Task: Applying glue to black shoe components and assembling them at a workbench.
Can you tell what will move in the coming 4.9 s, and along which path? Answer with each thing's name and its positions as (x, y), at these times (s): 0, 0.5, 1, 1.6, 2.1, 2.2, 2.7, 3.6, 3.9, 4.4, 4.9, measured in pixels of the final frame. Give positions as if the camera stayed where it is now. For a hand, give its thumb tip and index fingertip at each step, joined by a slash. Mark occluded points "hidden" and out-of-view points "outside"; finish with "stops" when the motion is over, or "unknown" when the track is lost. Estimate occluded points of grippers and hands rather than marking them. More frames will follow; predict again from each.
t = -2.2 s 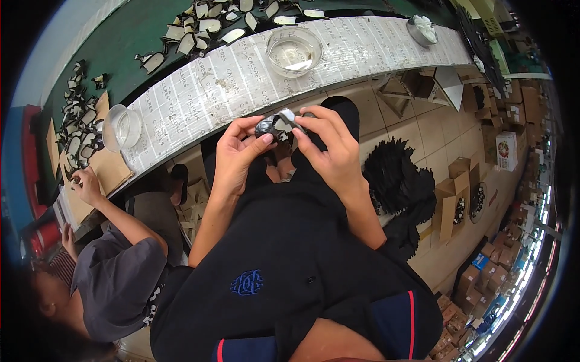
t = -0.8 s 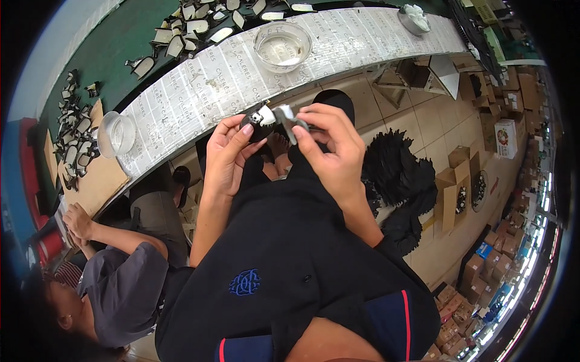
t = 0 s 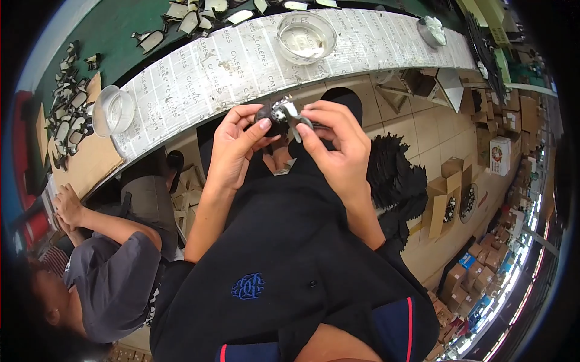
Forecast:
metal clip with white glue pad: (295, 118) (319, 123) (314, 125) (316, 125) (312, 123) (312, 124) (305, 108) (290, 119) (290, 124) (312, 115) (297, 112)
black and cream shoe heel: (274, 118) (221, 16) hidden hidden hidden hidden hidden hidden hidden hidden hidden
black and cream shoe heel: hidden hidden hidden hidden (229, 56) (235, 56) (265, 104) (272, 113) (275, 115) stops
left hand: (265, 120)/(263, 108) (212, 39)/(185, 27) outside (230, 14)/(232, 8) (225, 56)/(219, 45) (228, 57)/(222, 46) (256, 112)/(250, 93) (267, 123)/(264, 110) (268, 124)/(266, 110) (265, 124)/(266, 111) (271, 127)/(268, 115)
right hand: (305, 127)/(309, 113) (335, 122)/(332, 116) (325, 123)/(322, 122) (328, 122)/(324, 121) (327, 120)/(323, 118) (326, 121)/(323, 119) (317, 123)/(325, 108) (293, 142)/(300, 129) (295, 144)/(303, 130) (328, 125)/(331, 111) (307, 128)/(311, 113)

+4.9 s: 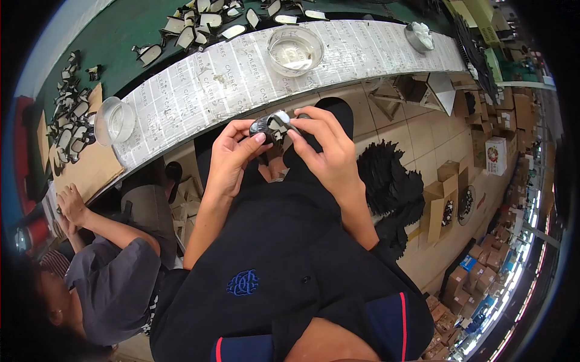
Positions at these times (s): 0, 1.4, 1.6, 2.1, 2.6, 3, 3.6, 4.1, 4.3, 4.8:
metal clip with white glue pad: (284, 120) (291, 127) (309, 114) (289, 126) (313, 126) (287, 131) (310, 125) (301, 127) (318, 121) (319, 135)
black and cream shoe heel: (267, 128) (267, 128) (269, 127) (270, 126) (272, 126) (269, 128) (271, 126) (272, 127) (271, 127) (237, 138)
left hand: (261, 135)/(259, 125) (252, 130)/(256, 127) (252, 130)/(256, 126) (256, 129)/(259, 125) (255, 130)/(259, 124) (256, 132)/(260, 126) (254, 131)/(259, 125) (254, 132)/(260, 126) (251, 133)/(258, 123) (240, 146)/(254, 119)
right hand: (294, 135)/(297, 121) (298, 140)/(300, 124) (315, 128)/(318, 114) (296, 143)/(298, 127) (321, 138)/(327, 122) (292, 151)/(296, 133) (316, 140)/(321, 125) (305, 143)/(310, 130) (324, 135)/(332, 121) (329, 136)/(329, 128)

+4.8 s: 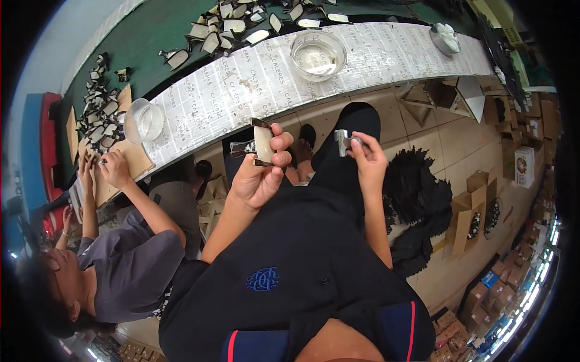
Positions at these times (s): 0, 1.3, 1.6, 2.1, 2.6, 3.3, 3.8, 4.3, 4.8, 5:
metal clip with white glue pad: (343, 141) (331, 140) (330, 141) (330, 135) (323, 129) (295, 134) (300, 140) (304, 129) (314, 123) (326, 124)
black and cream shoe heel: hidden hidden hidden (235, 81) (270, 125) (284, 130) (286, 131) (291, 133) stops
left hand: (260, 150)/(274, 125) (249, 14)/(242, 10) (258, 23)/(255, 13) (225, 81)/(234, 73) (259, 136)/(264, 124) (277, 136)/(282, 125) (276, 136)/(281, 125) (282, 140)/(285, 127) (283, 143)/(286, 130) (278, 140)/(285, 131)
right hand: (354, 142)/(354, 134) (338, 140)/(337, 134) (339, 139)/(338, 134) (343, 133)/(339, 128) (333, 145)/(335, 133) (301, 157)/(298, 142) (311, 153)/(313, 136) (315, 146)/(315, 131) (321, 139)/(322, 125) (335, 138)/(338, 122)

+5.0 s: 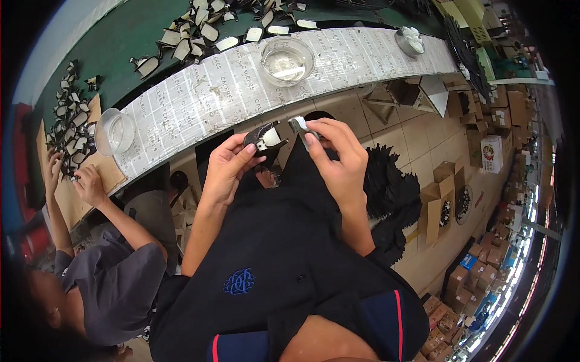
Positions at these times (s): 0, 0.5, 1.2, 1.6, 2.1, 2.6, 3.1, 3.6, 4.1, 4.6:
metal clip with white glue pad: (299, 127) (278, 141) (297, 128) (277, 137) (296, 144) (300, 147) stops
black and cream shoe heel: (265, 140) (262, 138) (265, 139) (264, 142) (242, 114) hidden hidden hidden hidden hidden
left hand: (252, 145)/(257, 136) (250, 141)/(256, 138) (250, 141)/(256, 139) (255, 144)/(260, 139) (238, 121)/(234, 111) unknown
right hand: (308, 139)/(310, 125) (286, 154)/(289, 137) (303, 143)/(308, 129) (287, 151)/(289, 137) (312, 144)/(309, 134) (309, 145)/(306, 141) (307, 143)/(304, 140) (311, 142)/(307, 138) stops

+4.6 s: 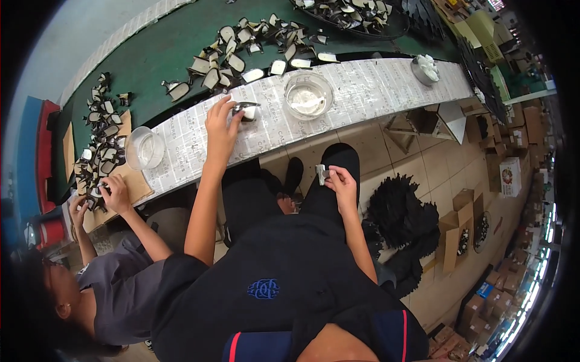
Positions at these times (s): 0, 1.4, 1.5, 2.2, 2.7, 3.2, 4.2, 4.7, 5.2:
metal clip with white glue pad: (323, 174) (290, 173) (292, 175) (289, 165) (305, 155) (291, 166) (295, 165) (327, 169) (332, 179)
black and cream shoe heel: (244, 111) (275, 167) (275, 167) (277, 166) (281, 165) (276, 165) (279, 166) (214, 109) hidden
left hand: (240, 113)/(236, 102) (270, 173)/(269, 161) (270, 173)/(270, 161) (275, 172)/(273, 161) (271, 172)/(272, 162) (268, 169)/(272, 162) (267, 167)/(273, 164) (214, 134)/(185, 124) (260, 18)/(244, 2)
right hand: (332, 171)/(330, 168) (296, 186)/(297, 172) (303, 183)/(302, 169) (299, 180)/(298, 166) (313, 168)/(315, 155) (298, 182)/(298, 167) (303, 181)/(307, 167) (330, 177)/(333, 168) (335, 183)/(336, 175)

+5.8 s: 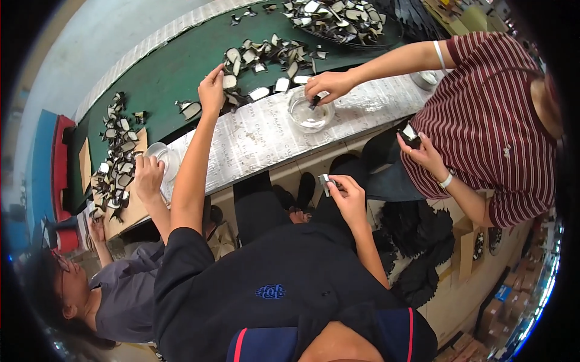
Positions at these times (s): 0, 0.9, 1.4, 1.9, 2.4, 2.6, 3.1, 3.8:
metal clip with white glue pad: (326, 184) (313, 181) (301, 174) (290, 181) (294, 186) (302, 179) (290, 178) (309, 179)
black and cream shoe heel: hidden (234, 157) (274, 179) (278, 181) (280, 182) stops
left hand: (222, 72)/(221, 66) (218, 148)/(233, 148) (270, 183)/(274, 176) (277, 186)/(282, 181) (276, 186)/(283, 184) (277, 185)/(284, 183) (281, 187)/(286, 182) (274, 185)/(283, 185)
right hand: (331, 184)/(330, 177) (319, 183)/(319, 177) (309, 188)/(310, 175) (297, 199)/(296, 186) (307, 190)/(304, 178) (315, 183)/(312, 173) (300, 191)/(299, 178) (315, 174)/(314, 169)

